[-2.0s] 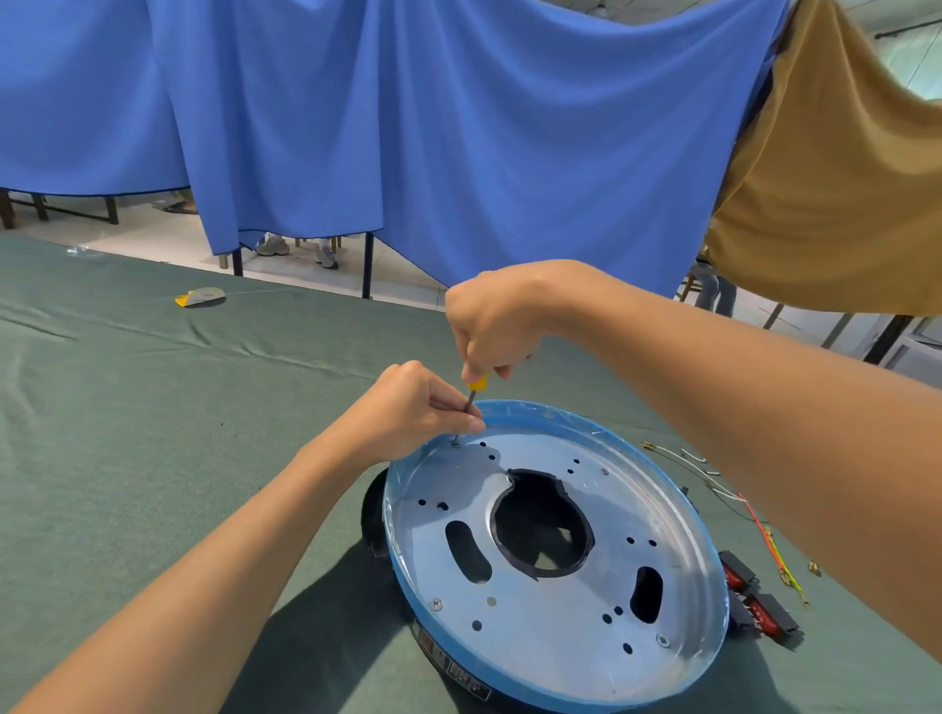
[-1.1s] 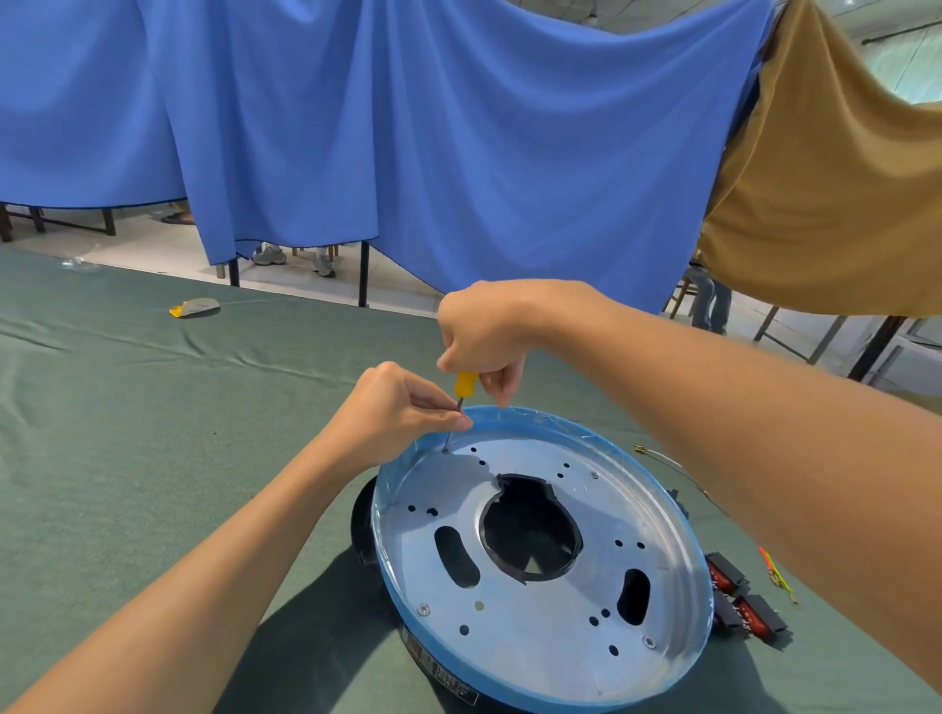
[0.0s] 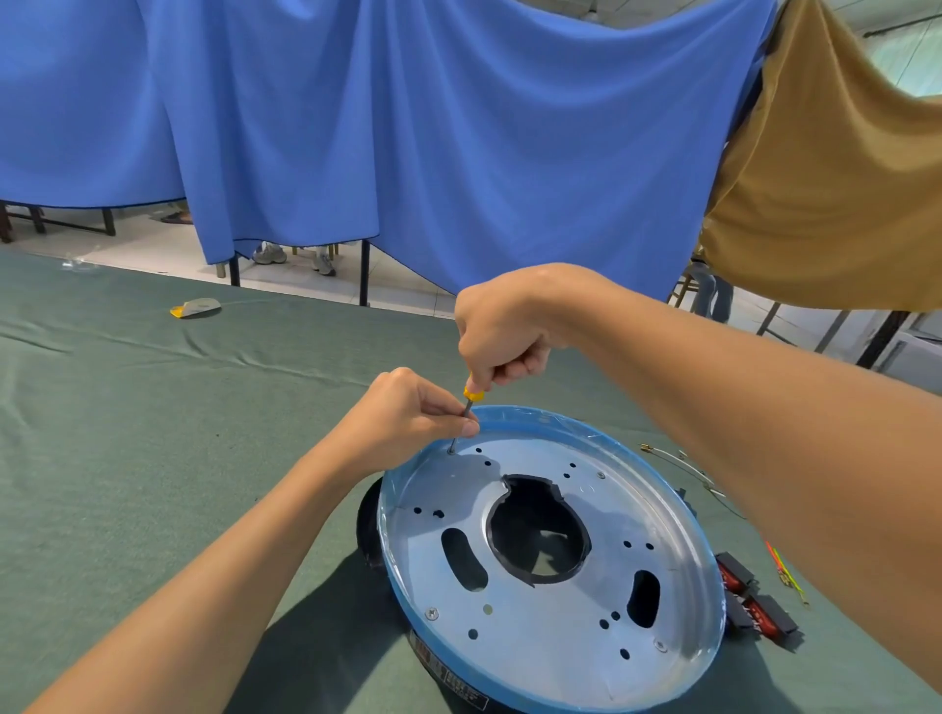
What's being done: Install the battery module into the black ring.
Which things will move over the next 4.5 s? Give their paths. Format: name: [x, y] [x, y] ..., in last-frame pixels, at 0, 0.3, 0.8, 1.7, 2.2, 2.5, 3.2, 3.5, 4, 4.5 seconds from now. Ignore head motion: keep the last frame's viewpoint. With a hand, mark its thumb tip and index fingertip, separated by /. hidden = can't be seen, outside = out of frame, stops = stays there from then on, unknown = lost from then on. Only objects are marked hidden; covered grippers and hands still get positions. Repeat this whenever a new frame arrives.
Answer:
yellow-handled screwdriver: [474, 392] [470, 394] [469, 393] [457, 386] [467, 382] [467, 379] [461, 384] [474, 388] [464, 397] [493, 392]
left hand: [476, 427]/[478, 423] [471, 426]/[476, 425] [475, 429]/[476, 427] [468, 420]/[474, 431] [472, 422]/[475, 422] [470, 423]/[477, 423] [474, 429]/[477, 427] [459, 438]/[480, 410] [429, 449]/[431, 459] [456, 445]/[438, 457]
right hand: [477, 379]/[492, 382] [458, 388]/[485, 381] [457, 370]/[482, 378] [431, 365]/[465, 373] [462, 347]/[478, 370] [465, 387]/[473, 379] [463, 377]/[473, 366] [460, 372]/[486, 376] [457, 374]/[478, 365] [492, 365]/[514, 388]

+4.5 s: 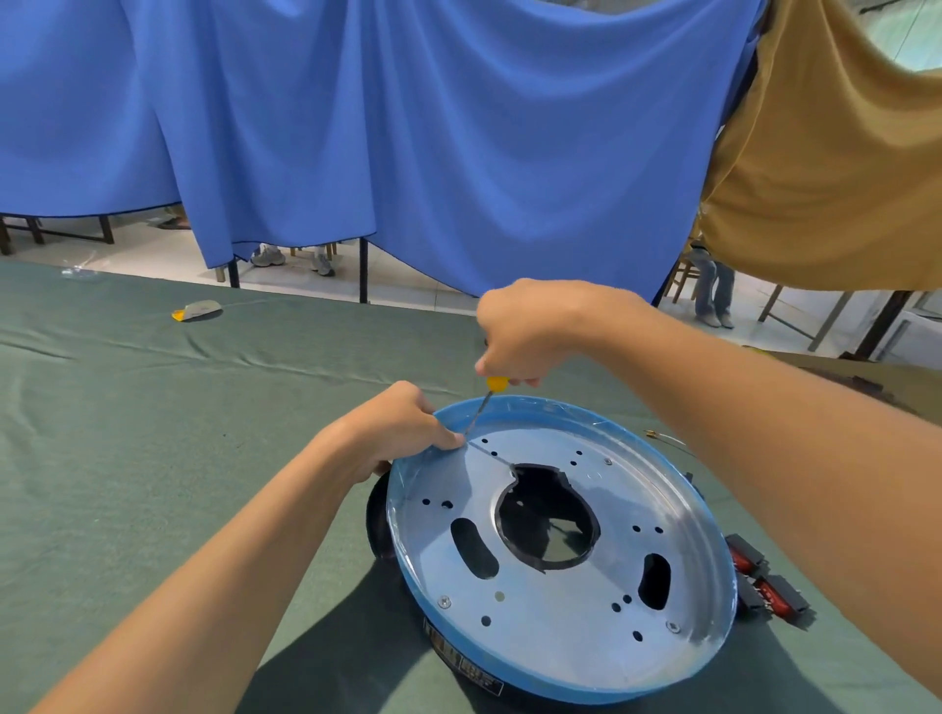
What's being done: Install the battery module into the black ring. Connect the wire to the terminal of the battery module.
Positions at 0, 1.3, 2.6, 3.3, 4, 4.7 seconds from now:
round black ring housing with blue metal base: [555, 546] [518, 370] [511, 418] [516, 423] [503, 440] [508, 461]
yellow-handled screwdriver: [497, 383] [645, 331] [640, 467] [639, 501] stops
left hand: [462, 438]/[444, 450] [440, 308]/[441, 290] [541, 486]/[561, 445] [539, 483]/[554, 418] [596, 487]/[562, 415] [553, 457]/[517, 463]
right hand: [496, 356]/[518, 378] [659, 320]/[637, 355] [637, 456]/[648, 460] [647, 468]/[643, 465] [696, 496]/[684, 500] [676, 551]/[682, 524]

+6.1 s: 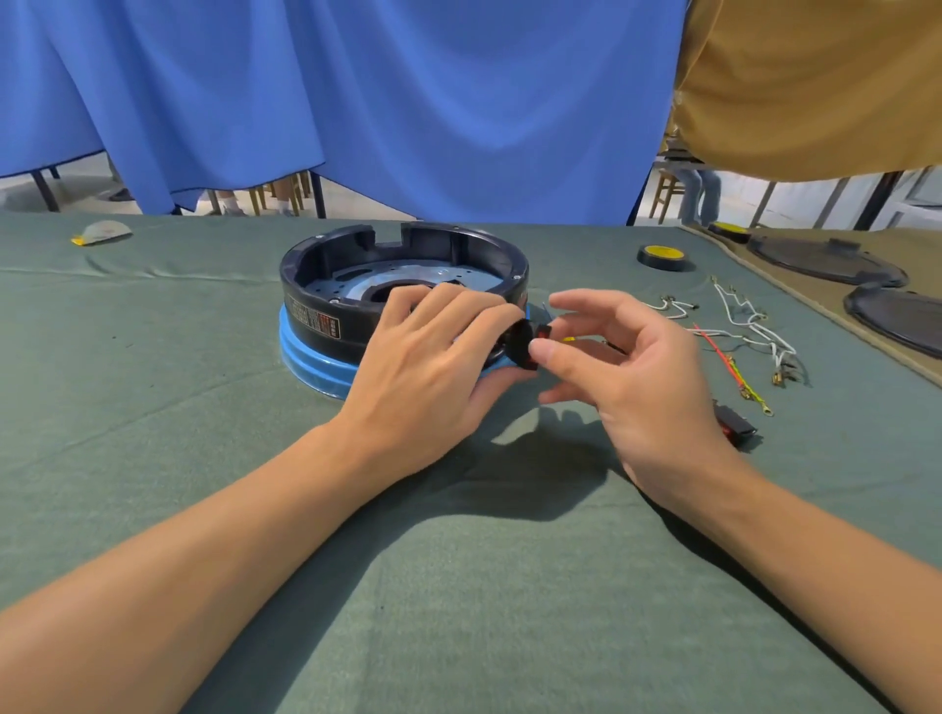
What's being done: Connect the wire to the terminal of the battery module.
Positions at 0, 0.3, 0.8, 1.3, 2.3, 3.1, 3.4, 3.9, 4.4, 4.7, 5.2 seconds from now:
black and red battery module: [525, 342] [518, 333] [514, 339] [522, 339] [495, 323] [492, 325] [485, 325] [484, 324] [484, 321] [485, 327] [492, 326]
left hand: [528, 353]/[503, 310] [519, 342]/[479, 310] [514, 346]/[477, 311] [526, 348]/[486, 310] [457, 300]/[435, 305] [479, 289]/[458, 299] [475, 294]/[452, 299] [478, 326]/[450, 296] [472, 323]/[451, 301] [476, 289]/[452, 305] [484, 313]/[451, 306]
right hand: [532, 346]/[547, 301] [518, 361]/[533, 297] [514, 367]/[525, 303] [514, 361]/[519, 317] [487, 325]/[499, 317] [499, 298]/[482, 291] [492, 299]/[478, 292] [488, 341]/[466, 295] [491, 327]/[467, 290] [497, 311]/[469, 296] [573, 287]/[554, 275]

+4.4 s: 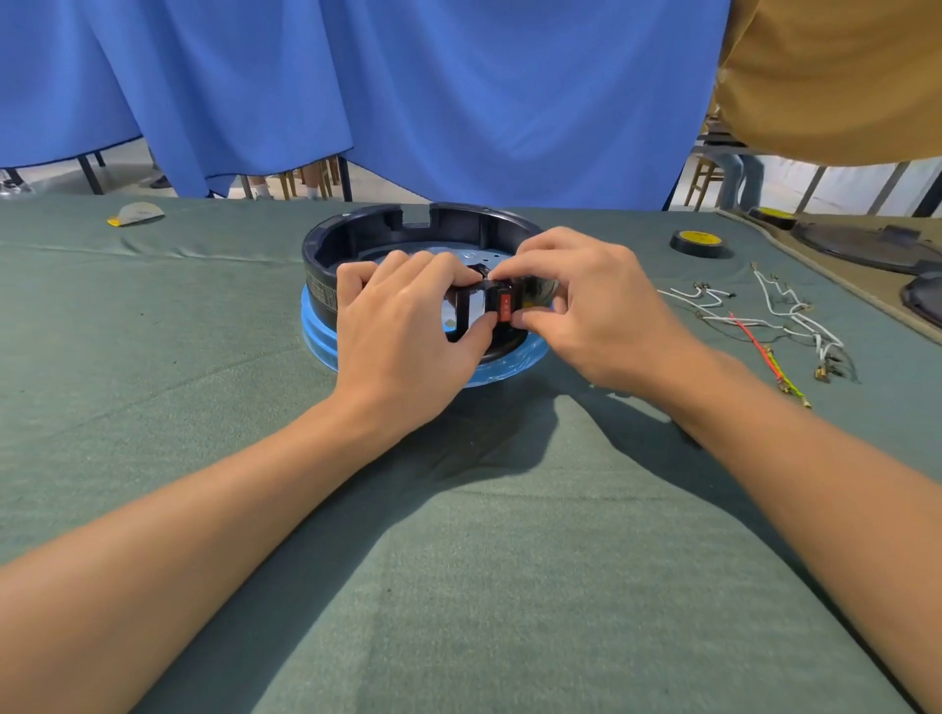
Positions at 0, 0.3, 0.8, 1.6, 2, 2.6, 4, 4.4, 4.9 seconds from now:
round black ring housing with blue metal base: [427, 293] [429, 297] [437, 296] [444, 302] [437, 302] stops
black and red battery module: [503, 305] [505, 310] [511, 310] [524, 314] [524, 314] [524, 314] [508, 331] [523, 321] [527, 324]
black and red battery module: [700, 422] [700, 422] [700, 422] [659, 374] [580, 354] [556, 349] [497, 327] [501, 323] [505, 328]
left hand: [492, 306]/[471, 283] [496, 271]/[471, 287] [503, 295]/[470, 289] [510, 297]/[481, 288] [555, 335]/[542, 302] [460, 301]/[458, 290] [475, 302]/[458, 301] [505, 329]/[461, 302] [513, 332]/[472, 296]
right hand: [511, 311]/[487, 272] [517, 294]/[489, 279] [598, 270]/[578, 257] [658, 404]/[633, 359] [570, 390]/[563, 331] [545, 382]/[553, 326] [513, 311]/[494, 296] [493, 297]/[494, 292] [499, 300]/[490, 295]

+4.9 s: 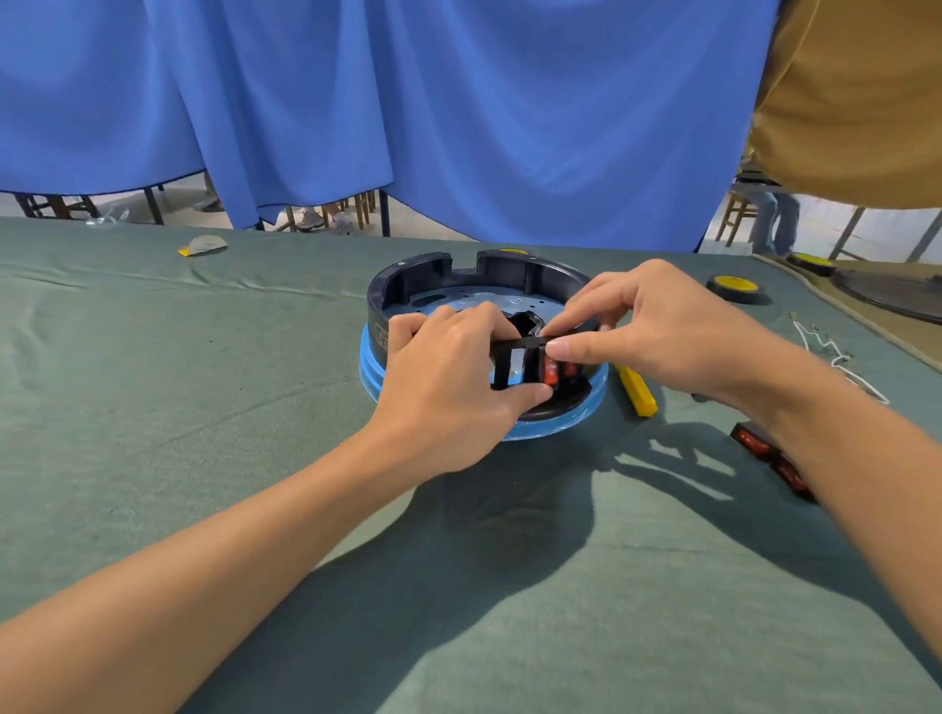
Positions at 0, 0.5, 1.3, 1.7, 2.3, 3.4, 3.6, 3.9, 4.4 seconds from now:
black and red battery module: [571, 369] [572, 370] hidden hidden [568, 365] [565, 365] [566, 367] [580, 364] [601, 361]
black and red battery module: [549, 371] [552, 370] [550, 365] [545, 369] [545, 365] [544, 363] [544, 363] [543, 360] [579, 365]
left hand: [557, 376]/[520, 340] [563, 378]/[514, 339] [553, 382]/[508, 343] [556, 374]/[511, 334] [544, 319]/[512, 341] [537, 338]/[509, 339] [539, 324]/[507, 335] [533, 341]/[504, 340] [568, 346]/[523, 354]
right hand: [545, 345]/[537, 340] [542, 343]/[535, 337] [546, 365]/[553, 359] [550, 345]/[549, 346] [550, 336]/[552, 340] [552, 340]/[547, 335] [546, 340]/[547, 338] [554, 336]/[546, 333] [714, 385]/[717, 399]

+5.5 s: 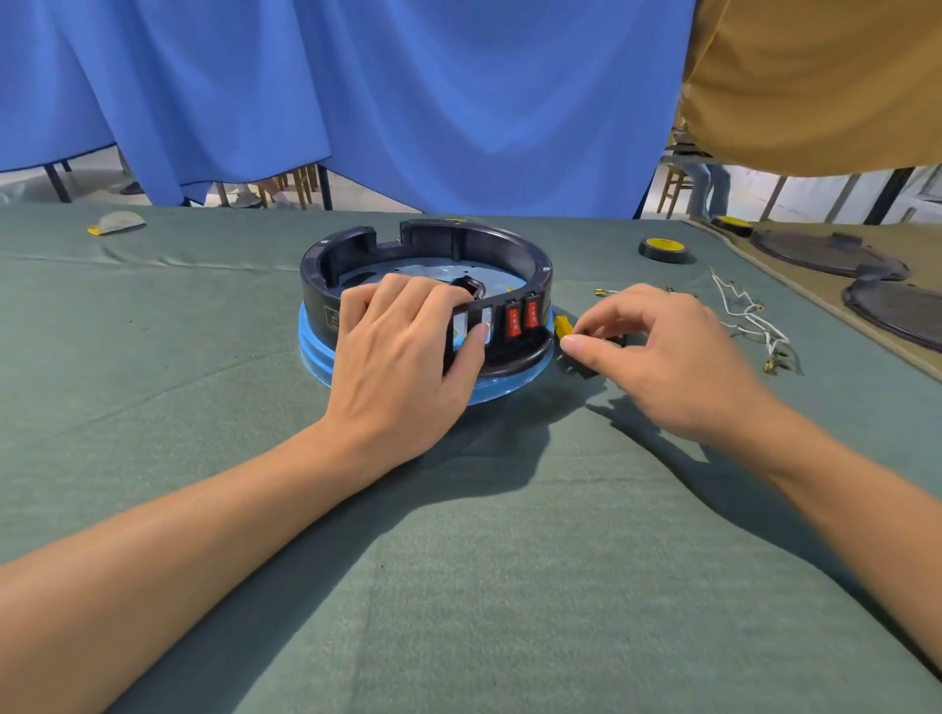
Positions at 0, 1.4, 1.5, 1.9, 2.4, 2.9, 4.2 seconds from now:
black and red battery module: [531, 314] hidden hidden hidden hidden [498, 331] [522, 313]
black and red battery module: [512, 319] hidden hidden hidden [491, 337] [477, 334] [500, 315]
black and red battery module: [583, 358] [487, 329] [487, 329] [476, 334] [461, 338] [449, 334] [470, 329]
left hand: [474, 319]/[456, 305] [457, 317]/[451, 311] [457, 317]/[451, 309] [450, 315]/[445, 306] [469, 303]/[446, 309] [467, 297]/[441, 311] [457, 334]/[436, 313]
right hand: [564, 336]/[569, 341] [479, 345]/[504, 335] [484, 339]/[509, 332] [470, 330]/[490, 321] [496, 311]/[493, 309] [477, 308]/[468, 301] [484, 323]/[462, 295]

